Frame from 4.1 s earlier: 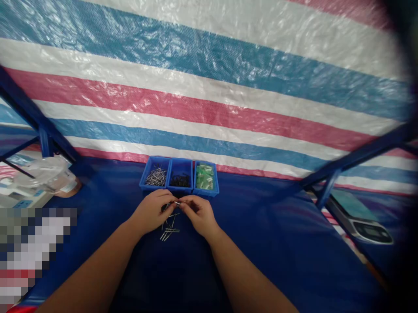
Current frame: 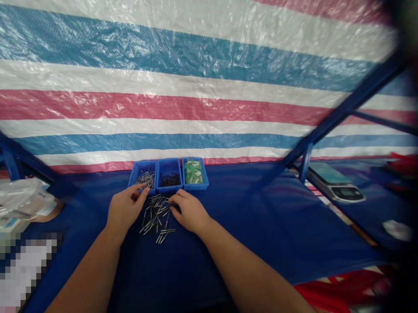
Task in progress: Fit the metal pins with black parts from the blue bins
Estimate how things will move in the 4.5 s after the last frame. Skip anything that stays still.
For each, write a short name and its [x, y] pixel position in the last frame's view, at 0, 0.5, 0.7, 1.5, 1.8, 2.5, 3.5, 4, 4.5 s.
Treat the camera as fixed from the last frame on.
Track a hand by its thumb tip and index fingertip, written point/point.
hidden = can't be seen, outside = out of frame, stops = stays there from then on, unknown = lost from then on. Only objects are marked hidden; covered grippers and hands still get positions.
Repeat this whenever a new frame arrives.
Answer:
left hand: [148, 189]/[146, 185] [159, 204]/[161, 204] [162, 208]/[161, 210] [155, 195]/[151, 199] [162, 209]/[160, 212] [154, 194]/[143, 206] [148, 189]/[143, 199] [156, 197]/[152, 205] [159, 203]/[161, 204]
right hand: [172, 207]/[169, 204] [172, 208]/[171, 209] [172, 206]/[172, 208] [171, 216]/[166, 218] [171, 209]/[169, 210] [176, 204]/[174, 201] [172, 204]/[167, 199] [170, 200]/[171, 201] [169, 199]/[168, 199]

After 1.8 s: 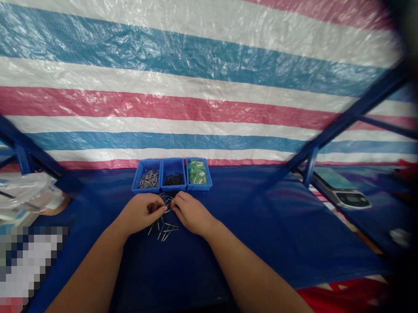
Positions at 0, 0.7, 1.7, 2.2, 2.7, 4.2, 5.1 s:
left hand: [166, 208]/[164, 210] [158, 192]/[147, 204] [153, 187]/[147, 196] [160, 196]/[156, 203] [163, 202]/[164, 202] [156, 192]/[149, 200] [152, 190]/[148, 195]
right hand: [174, 208]/[172, 209] [179, 203]/[177, 200] [175, 202]/[170, 198] [173, 199]/[174, 200] [173, 198]/[171, 198] [171, 201]/[170, 200] [175, 200]/[170, 196]

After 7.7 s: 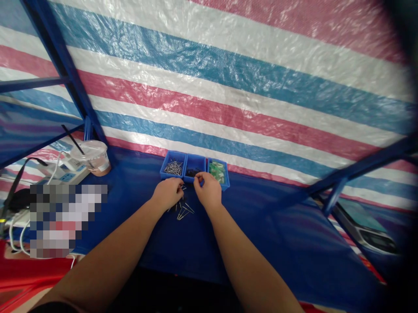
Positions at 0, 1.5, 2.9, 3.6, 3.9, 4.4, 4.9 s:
left hand: [180, 189]/[184, 185] [179, 169]/[172, 171] [179, 189]/[181, 189] [182, 179]/[182, 179] [176, 167]/[171, 164] [185, 186]/[187, 185] [176, 173]/[172, 171]
right hand: [198, 177]/[196, 176] [192, 189]/[188, 185] [184, 190]/[185, 187] [192, 189]/[191, 190] [194, 188]/[192, 188] [195, 184]/[191, 185] [194, 185]/[192, 183]

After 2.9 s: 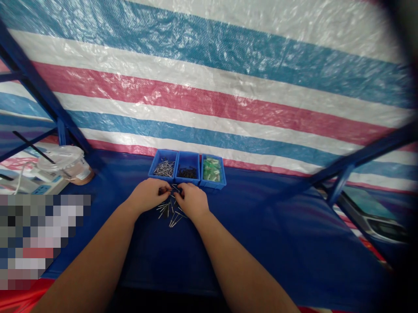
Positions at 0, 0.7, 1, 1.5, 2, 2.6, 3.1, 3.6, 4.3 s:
left hand: [169, 192]/[172, 192] [171, 181]/[171, 181] [164, 169]/[159, 165] [175, 189]/[178, 187] [165, 175]/[162, 173] [172, 182]/[174, 183] [170, 181]/[168, 185] [174, 186]/[175, 187] [164, 174]/[160, 180]
right hand: [176, 193]/[177, 189] [185, 191]/[184, 191] [187, 189]/[184, 190] [186, 186]/[182, 188] [185, 187]/[183, 185] [184, 185]/[185, 177] [186, 199]/[182, 198] [181, 190]/[179, 184] [170, 193]/[170, 193]

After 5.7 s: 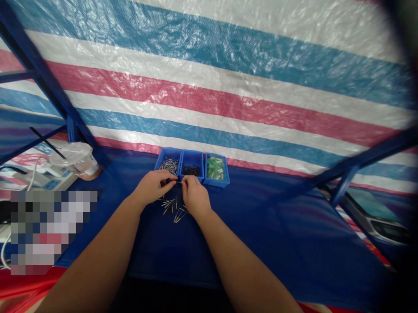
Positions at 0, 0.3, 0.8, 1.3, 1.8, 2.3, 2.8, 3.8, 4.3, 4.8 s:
metal pin: [179, 182] [178, 181] [173, 174] hidden hidden hidden hidden hidden hidden hidden
left hand: [174, 183]/[179, 179] [174, 180]/[177, 179] [170, 174]/[172, 173] [165, 169]/[165, 169] [167, 172]/[167, 173] [172, 178]/[172, 179] [176, 183]/[178, 182] [167, 173]/[167, 171] [169, 177]/[172, 174] [161, 176]/[166, 175]
right hand: [183, 182]/[182, 182] [185, 180]/[182, 180] [178, 189]/[173, 184] [178, 191]/[175, 187] [178, 189]/[177, 185] [178, 189]/[178, 188] [183, 189]/[183, 188] [176, 192]/[175, 191] [180, 193]/[180, 193] [182, 193]/[180, 193]

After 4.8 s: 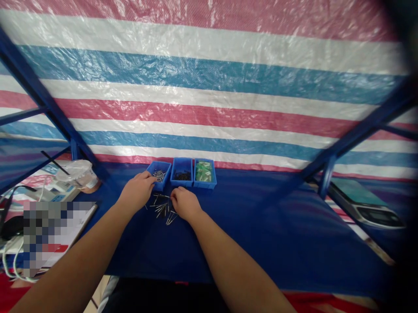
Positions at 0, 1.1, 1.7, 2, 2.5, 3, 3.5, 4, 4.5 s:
left hand: [153, 183]/[157, 181] [155, 181]/[159, 180] [180, 182]/[179, 183] [179, 177]/[179, 177] [180, 179]/[180, 179] [179, 181]/[180, 182] [179, 182]/[179, 183] [167, 184]/[173, 175] [153, 186]/[155, 180]

